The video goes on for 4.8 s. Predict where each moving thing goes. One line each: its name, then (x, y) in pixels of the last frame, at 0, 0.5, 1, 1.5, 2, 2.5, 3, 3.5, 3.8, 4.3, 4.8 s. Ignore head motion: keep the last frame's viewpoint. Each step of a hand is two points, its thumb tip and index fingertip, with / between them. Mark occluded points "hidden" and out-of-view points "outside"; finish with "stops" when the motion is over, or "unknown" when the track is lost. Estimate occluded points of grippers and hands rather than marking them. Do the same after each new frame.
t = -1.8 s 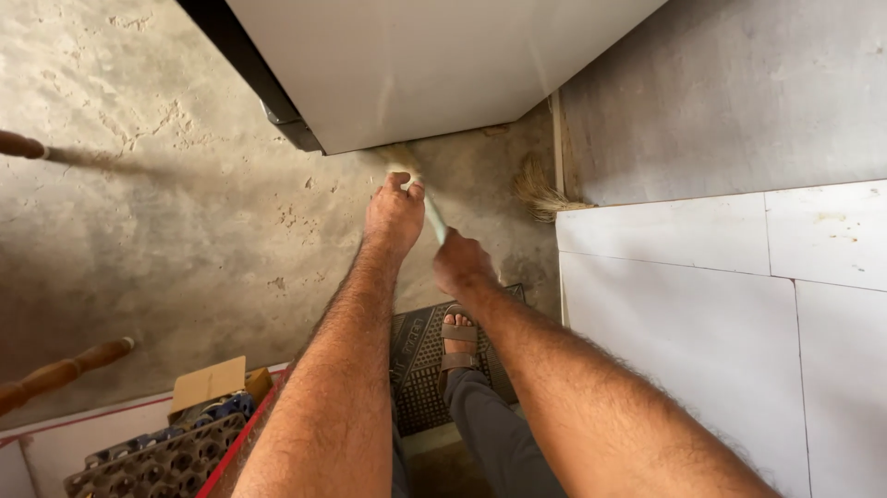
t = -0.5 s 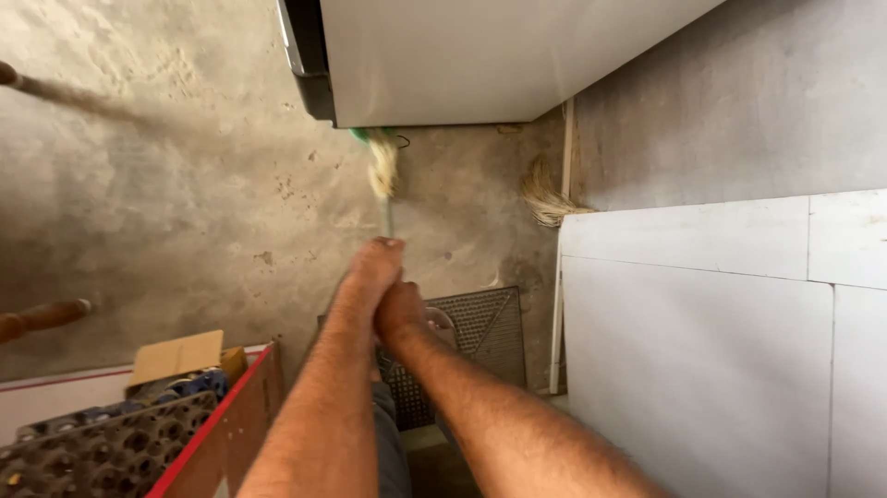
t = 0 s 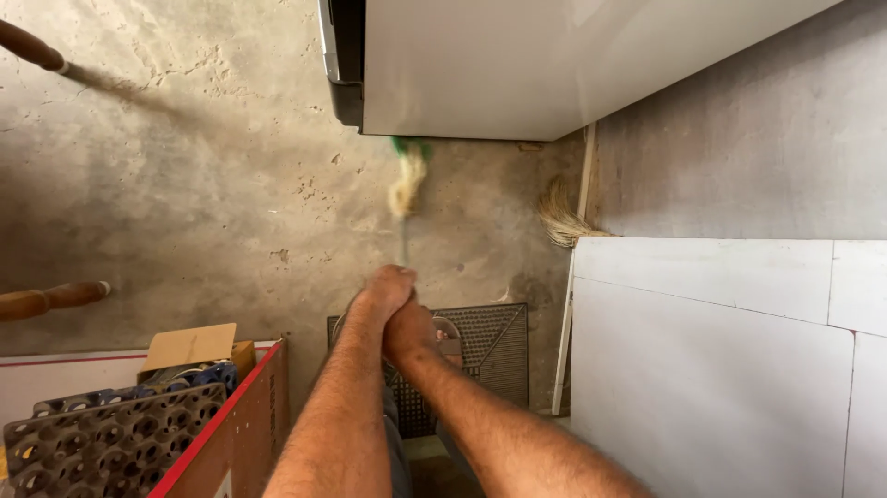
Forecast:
broom with pale green handle and green-tipped bristles: (403, 224) (347, 188) (264, 277) (218, 240) (186, 149) (202, 82) (213, 107) (182, 131) (134, 141) (162, 45) (187, 91)
left hand: (407, 277)/(409, 287) (333, 244)/(342, 254) (334, 263)/(352, 260) (315, 223)/(333, 220) (303, 174)/(319, 173) (293, 121)/(312, 127) (310, 137)/(322, 139) (279, 149)/(288, 148) (255, 134)/(254, 135) (236, 77)/(263, 89) (271, 187)/(285, 186)
right hand: (374, 314)/(403, 292) (358, 266)/(360, 280) (338, 273)/(337, 269) (296, 207)/(303, 212) (289, 154)/(287, 155) (289, 126)/(285, 123) (292, 145)/(292, 141) (274, 154)/(278, 154) (255, 144)/(249, 147) (245, 96)/(246, 91) (260, 204)/(266, 182)

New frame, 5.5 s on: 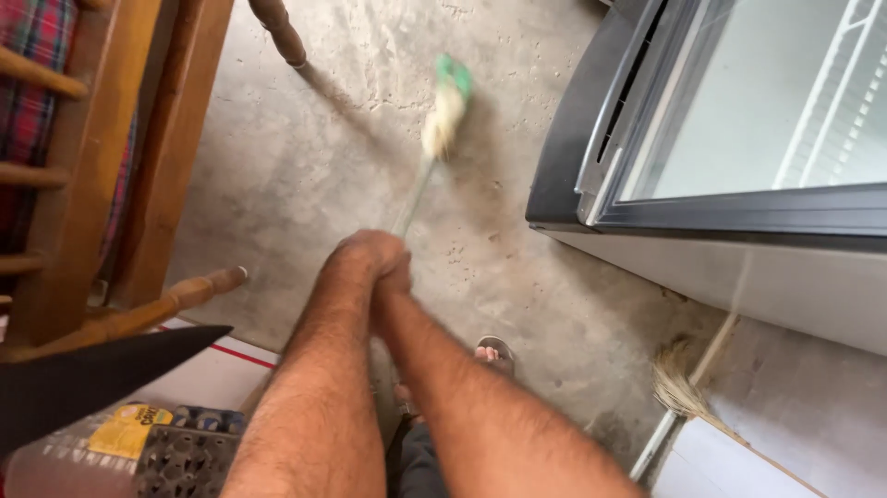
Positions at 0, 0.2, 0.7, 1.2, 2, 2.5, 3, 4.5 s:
broom with pale green handle and green-tipped bristles: (428, 166) (476, 149) (499, 110) (506, 85) outside outside outside outside
left hand: (410, 259)/(404, 260) (410, 202)/(399, 204) (453, 162)/(449, 168) (474, 151)/(458, 147) (492, 78)/(472, 79) (482, 57)/(452, 63) (433, 74)/(424, 96) outside
right hand: (401, 318)/(412, 330) (400, 301)/(420, 307) (407, 238)/(430, 222) (461, 191)/(448, 169) (464, 156)/(464, 131) (468, 74)/(440, 89) (439, 67)/(426, 72) outside

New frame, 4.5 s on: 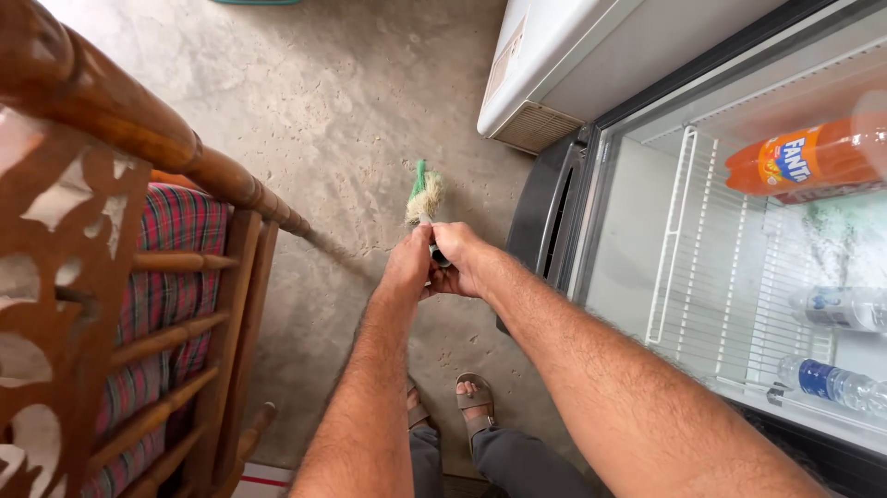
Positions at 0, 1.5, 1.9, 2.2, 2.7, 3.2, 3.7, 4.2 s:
broom with pale green handle and green-tipped bristles: (425, 221) (343, 344) (327, 355) (316, 352) (307, 347) (307, 365) (295, 423) (285, 396)
left hand: (424, 224)/(441, 238) (387, 348)/(381, 345) (387, 349)/(380, 347) (372, 342)/(366, 340) (352, 326)/(347, 329) (358, 347)/(363, 342) (348, 369)/(351, 359) (350, 349)/(358, 336)
right hand: (427, 218)/(418, 250) (404, 399)/(398, 371) (411, 386)/(405, 358) (405, 372)/(394, 349) (391, 358)/(385, 342) (376, 365)/(370, 350) (375, 367)/(356, 369) (369, 363)/(354, 352)

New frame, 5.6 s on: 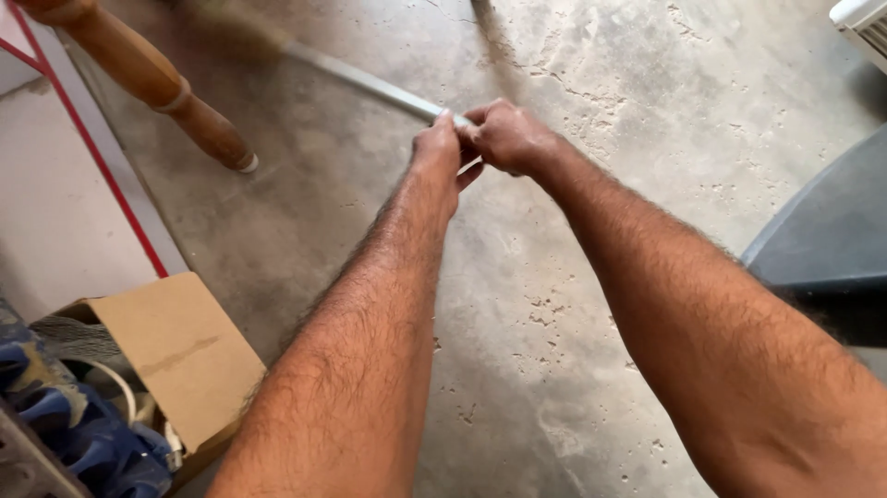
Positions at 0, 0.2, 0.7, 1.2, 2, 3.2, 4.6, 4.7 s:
broom with pale green handle and green-tipped bristles: (302, 53) (302, 27) (440, 5) (481, 4) (373, 32) (291, 127) (386, 23) (335, 79)
left hand: (443, 120)/(460, 131) (446, 109)/(466, 125) (493, 100)/(503, 111) (515, 108)/(502, 116) (458, 119)/(456, 127) (430, 157)/(405, 175) (510, 109)/(518, 118) (502, 124)/(515, 140)
right hand: (463, 126)/(459, 138) (461, 126)/(449, 121) (511, 111)/(513, 116) (531, 106)/(540, 107) (479, 157)/(484, 160) (450, 190)/(446, 160) (517, 130)/(513, 122) (507, 149)/(503, 136)

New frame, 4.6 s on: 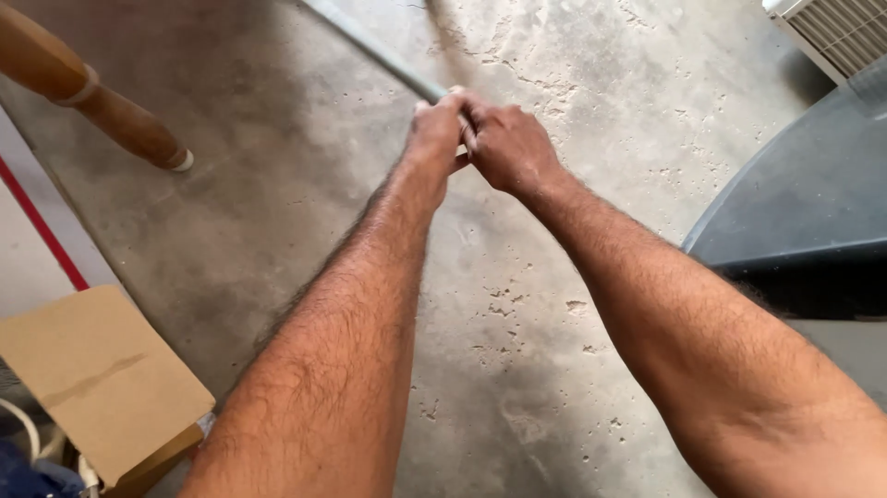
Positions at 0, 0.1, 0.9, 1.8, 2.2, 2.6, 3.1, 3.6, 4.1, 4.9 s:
broom with pale green handle and green-tipped bristles: (322, 7) (270, 68) (421, 24) (514, 51) (655, 61) (524, 9) outside (609, 13) outside outside
left hand: (458, 98)/(468, 107) (451, 114)/(466, 130) (475, 140)/(459, 155) (492, 157)/(481, 164) (487, 112)/(466, 109) (498, 82)/(479, 78) (501, 41)/(479, 35) (510, 29)/(487, 25) outside outside
right hand: (467, 119)/(463, 111) (458, 140)/(455, 126) (475, 176)/(462, 192) (473, 245)/(475, 263) (541, 164)/(539, 179) (465, 106)/(464, 116) (487, 108)/(537, 100) (505, 91)/(556, 93) (539, 40)/(578, 37) (500, 31)/(552, 24)

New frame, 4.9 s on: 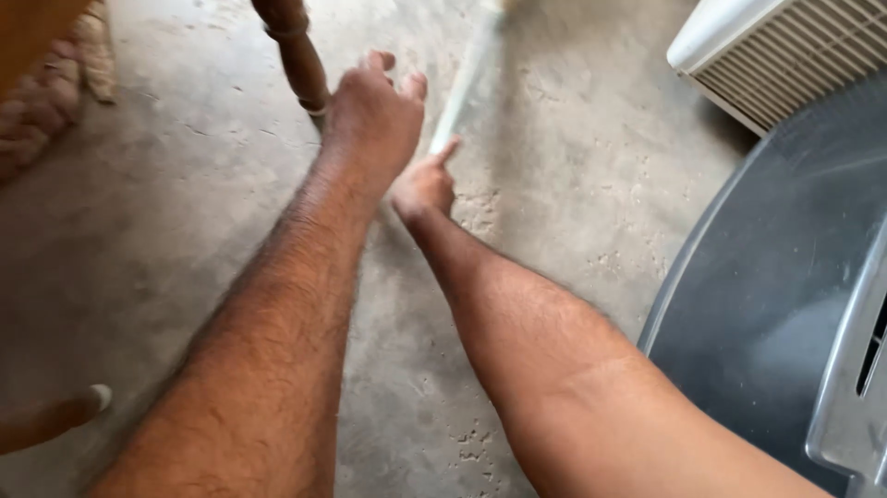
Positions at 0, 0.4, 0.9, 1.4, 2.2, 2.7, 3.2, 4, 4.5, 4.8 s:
broom with pale green handle and green-tipped bristles: (485, 25) (567, 10) (312, 10) (384, 21) (392, 21) (413, 10) (433, 6) (447, 4) (455, 2) (458, 3)
left hand: (418, 88)/(389, 72) (431, 75)/(406, 62) (427, 68)/(404, 51) (404, 53)/(382, 41) (434, 51)/(412, 39) (434, 51)/(414, 39) (443, 62)/(423, 49) (446, 63)/(425, 48) stops
right hand: (410, 158)/(463, 134) (528, 108)/(571, 73) (370, 118)/(373, 115) (448, 130)/(453, 96) (455, 91)/(457, 93) (463, 128)/(479, 133) (457, 104)/(452, 119) (458, 98)/(440, 113) (463, 86)/(446, 105) (464, 87)/(451, 103)

